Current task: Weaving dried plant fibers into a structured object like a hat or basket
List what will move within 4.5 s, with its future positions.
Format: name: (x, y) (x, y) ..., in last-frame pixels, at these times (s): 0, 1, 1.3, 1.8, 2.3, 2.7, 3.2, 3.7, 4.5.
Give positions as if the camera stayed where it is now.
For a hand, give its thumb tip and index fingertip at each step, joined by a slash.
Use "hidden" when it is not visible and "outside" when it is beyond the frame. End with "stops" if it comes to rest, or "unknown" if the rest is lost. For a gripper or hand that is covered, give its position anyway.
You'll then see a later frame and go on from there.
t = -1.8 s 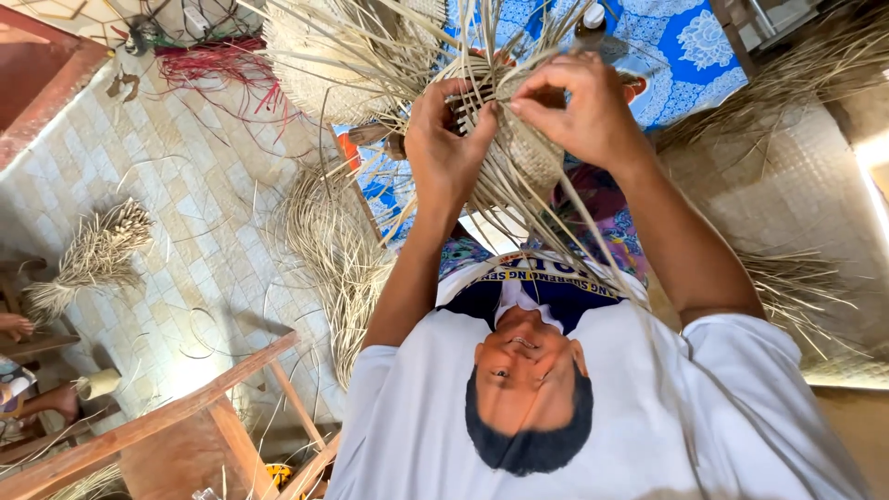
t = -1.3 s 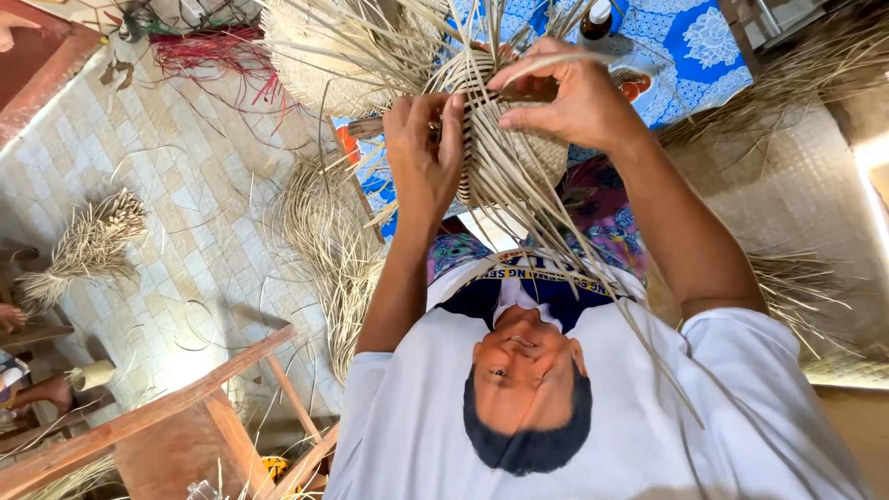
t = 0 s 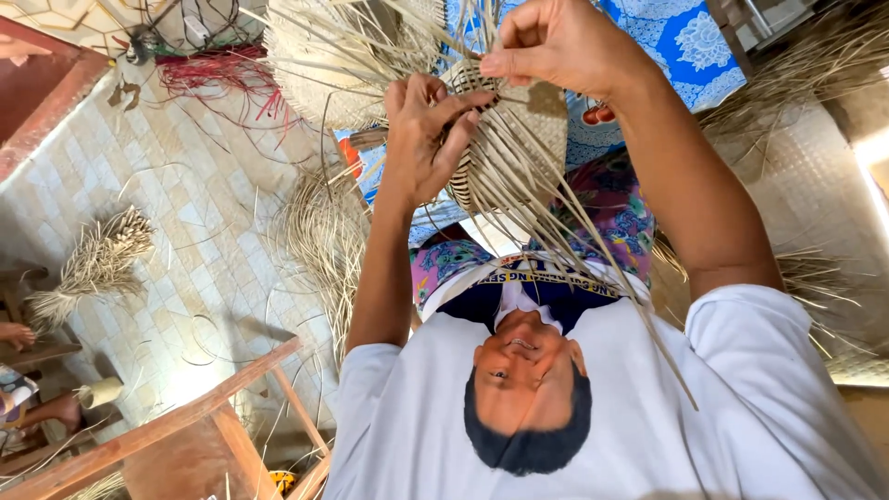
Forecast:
left hand: (470, 111)/(488, 92) (457, 122)/(452, 111) (455, 111)/(454, 100) (455, 110)/(454, 104) (448, 110)/(453, 106) (450, 110)/(454, 111) (450, 110)/(453, 108) (448, 109)/(447, 108) (462, 106)/(458, 90)
right hand: (477, 69)/(501, 80) (399, 200)/(385, 208) (539, 111)/(533, 87) (518, 141)/(498, 88) (477, 108)/(467, 93) (468, 107)/(467, 101) (450, 96)/(453, 85) (469, 113)/(477, 107) (451, 60)/(461, 61)

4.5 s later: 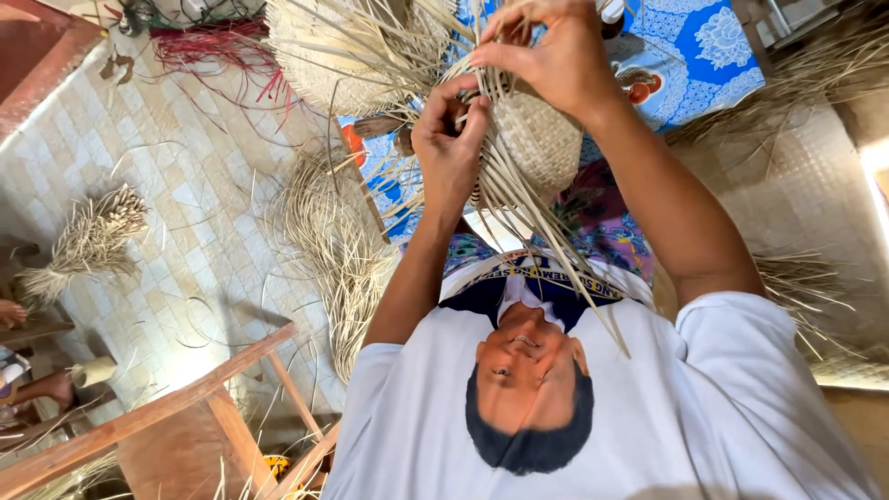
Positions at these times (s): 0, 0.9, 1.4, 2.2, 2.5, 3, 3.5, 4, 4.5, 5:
left hand: (481, 100)/(479, 83) (487, 97)/(470, 64) (488, 96)/(489, 83) (496, 97)/(477, 76) (495, 93)/(493, 84) (506, 89)/(492, 86) (509, 95)/(489, 75) (502, 94)/(473, 79) (511, 109)/(462, 107) (514, 104)/(478, 89)
right hand: (473, 52)/(484, 53) (477, 78)/(481, 66) (505, 104)/(510, 86) (479, 65)/(475, 36) (510, 83)/(519, 82) (498, 63)/(503, 54) (493, 53)/(492, 58) (544, 124)/(525, 126) (515, 121)/(506, 86) (516, 125)/(535, 86)

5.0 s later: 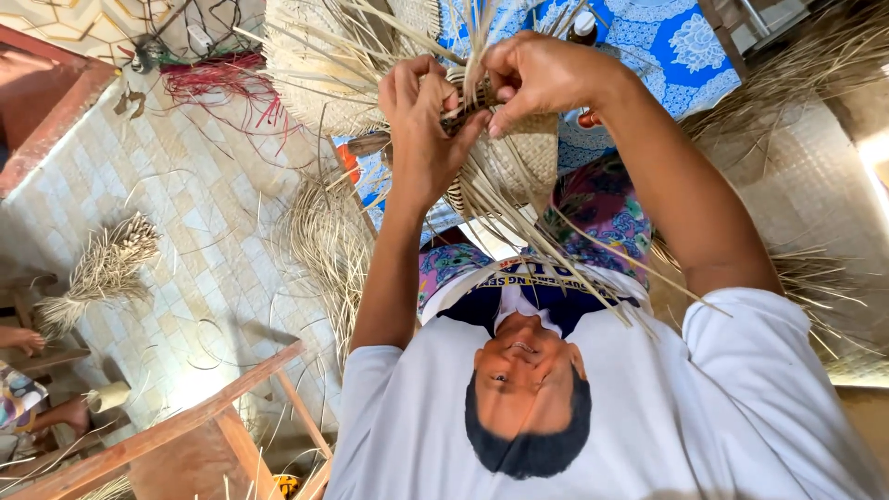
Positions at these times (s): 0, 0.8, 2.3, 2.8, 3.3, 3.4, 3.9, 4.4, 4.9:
partly woven straw basket on a wooden mold: (500, 144) (506, 174) (498, 137) (488, 140) (488, 134) (490, 134) (484, 136) (496, 134) (480, 146)
left hand: (487, 115)/(450, 103) (459, 78)/(441, 43) (450, 104)/(446, 101) (441, 112)/(439, 104) stops
right hand: (492, 135)/(506, 98) (366, 209)/(310, 189) (500, 61)/(481, 49) unknown

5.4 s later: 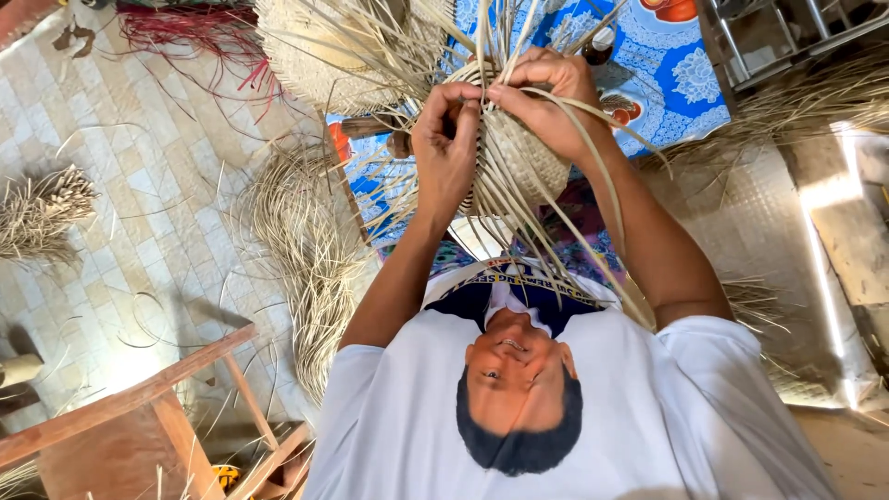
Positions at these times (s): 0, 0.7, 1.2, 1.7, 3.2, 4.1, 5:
left hand: (470, 101)/(480, 98) (475, 105)/(470, 83) (480, 105)/(484, 95) (485, 102)/(473, 80) (498, 93)/(496, 87) (506, 96)/(496, 88) unknown
right hand: (488, 89)/(495, 95) (492, 103)/(493, 89) (480, 83)/(487, 71) (500, 97)/(504, 83) (520, 132)/(520, 115) (487, 59)/(492, 65) (513, 160)/(514, 148)

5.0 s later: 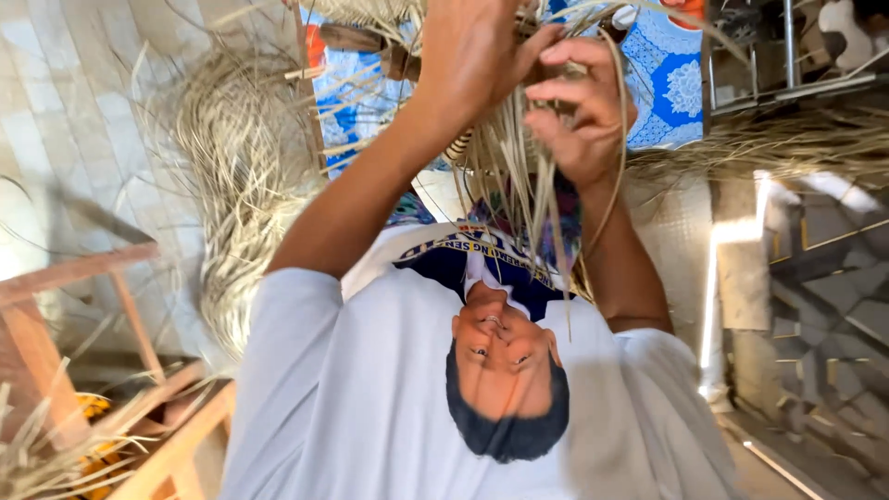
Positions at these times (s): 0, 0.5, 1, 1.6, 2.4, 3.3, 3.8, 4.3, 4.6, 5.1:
partly woven straw basket on a wooden mold: (517, 100) (525, 95) (523, 78) (531, 84) (517, 80) (539, 85) (540, 105) outside outside (513, 75)
right hand: (528, 108)/(534, 93) (474, 184)/(468, 156) (476, 171)/(470, 156) (486, 168)/(471, 155) (518, 212)/(495, 217) (606, 66)/(568, 63) (594, 87)/(591, 65) unknown

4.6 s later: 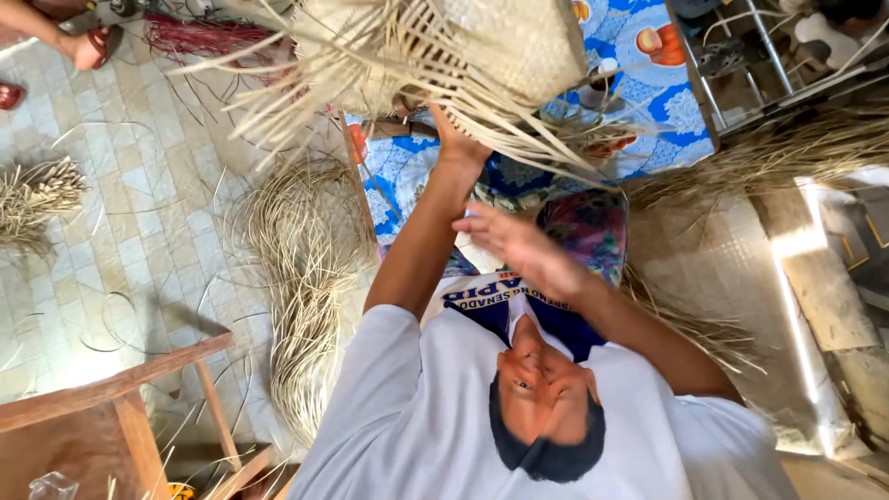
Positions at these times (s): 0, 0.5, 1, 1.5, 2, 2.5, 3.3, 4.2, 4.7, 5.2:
partly woven straw basket on a wooden mold: (493, 62) (505, 120) (523, 144) (530, 135) (530, 133) (533, 139) (520, 122) (515, 126) (525, 117) (525, 124)
left hand: (454, 42)/(507, 43) (450, 97)/(488, 90) (456, 118)/(481, 115) (468, 109)/(492, 117) (458, 114)/(475, 125) (481, 172)/(485, 156) (495, 138)/(482, 133) (489, 135)/(476, 139) (504, 138)/(485, 124) (509, 131)/(498, 118)
right hand: (514, 245)/(464, 216) (592, 116)/(532, 107) (560, 121)/(584, 96) (591, 118)/(587, 88) (598, 106)/(597, 83) (527, 175)/(557, 156) (525, 149)/(531, 149) (546, 198)/(555, 165) (559, 140)/(558, 130) (531, 133)/(526, 111)

